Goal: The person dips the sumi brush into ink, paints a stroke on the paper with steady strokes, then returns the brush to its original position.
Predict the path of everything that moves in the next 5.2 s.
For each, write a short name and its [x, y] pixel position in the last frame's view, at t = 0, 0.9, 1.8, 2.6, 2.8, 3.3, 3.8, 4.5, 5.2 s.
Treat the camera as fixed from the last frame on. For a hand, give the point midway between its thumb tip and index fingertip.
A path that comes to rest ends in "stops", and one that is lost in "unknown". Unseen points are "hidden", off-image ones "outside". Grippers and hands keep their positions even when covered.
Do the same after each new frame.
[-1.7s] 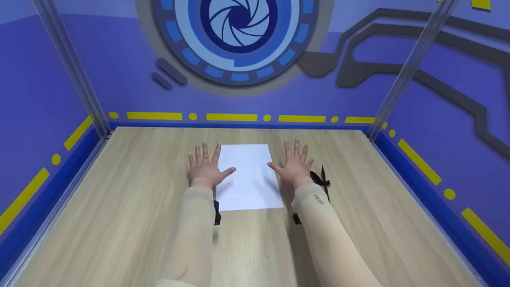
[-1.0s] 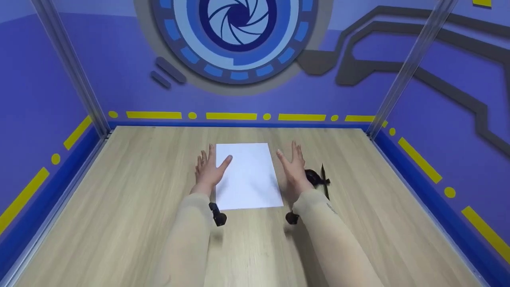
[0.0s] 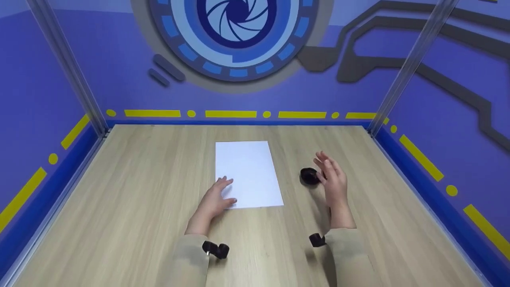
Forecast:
dark sumi ink brush: [329, 197] [329, 197] [328, 197] [330, 187] [327, 178] [348, 149] [354, 167] [354, 176] [351, 176]
right hand: [326, 159] [329, 197] [329, 203] [331, 194] [326, 182] [347, 151] [365, 167] [358, 176] [355, 176]

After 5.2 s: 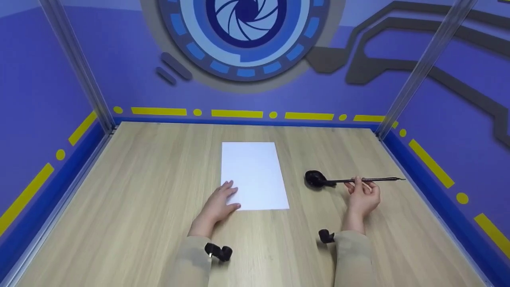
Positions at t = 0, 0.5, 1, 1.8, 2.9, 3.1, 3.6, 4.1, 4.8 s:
right hand: [363, 180] [363, 177] [365, 174] [367, 172] [362, 175] [364, 172] [360, 172] [361, 173] [364, 168]

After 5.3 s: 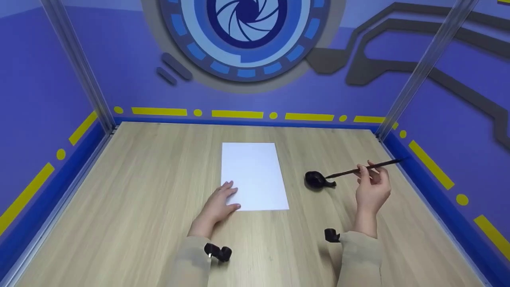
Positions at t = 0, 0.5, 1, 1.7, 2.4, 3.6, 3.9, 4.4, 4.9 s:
dark sumi ink brush: [364, 168] [371, 169] [363, 175] [337, 163] [295, 148] [263, 149] [261, 151] stops
right hand: [367, 166] [373, 167] [372, 175] [347, 164] [303, 147] [267, 149] [265, 150] [261, 151] [259, 151]

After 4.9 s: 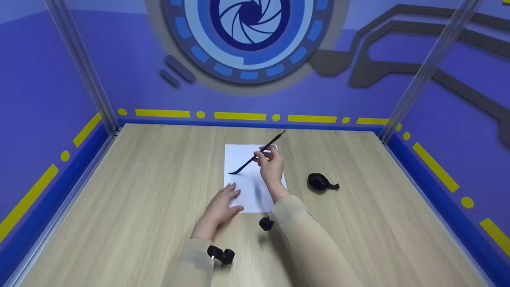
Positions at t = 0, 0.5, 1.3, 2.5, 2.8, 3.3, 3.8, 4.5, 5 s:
dark sumi ink brush: [260, 152] [262, 153] [266, 152] [275, 152] [277, 152] [279, 151] [284, 151] [287, 150] [290, 150]
right hand: [262, 153] [263, 154] [267, 153] [275, 154] [277, 153] [280, 153] [283, 153] [287, 152] [290, 152]

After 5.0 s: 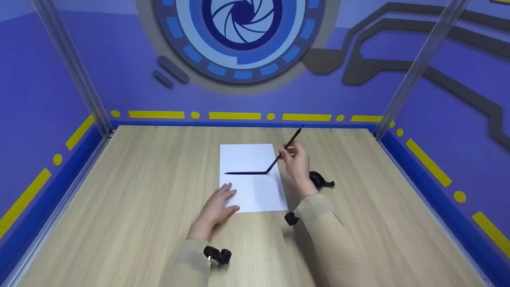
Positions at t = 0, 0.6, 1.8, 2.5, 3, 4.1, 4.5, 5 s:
dark sumi ink brush: [285, 148] [289, 148] [292, 147] [299, 138] [309, 140] [324, 175] [331, 182] [334, 194]
right hand: [285, 151] [288, 150] [293, 148] [298, 140] [307, 143] [323, 180] [332, 189] [336, 201]

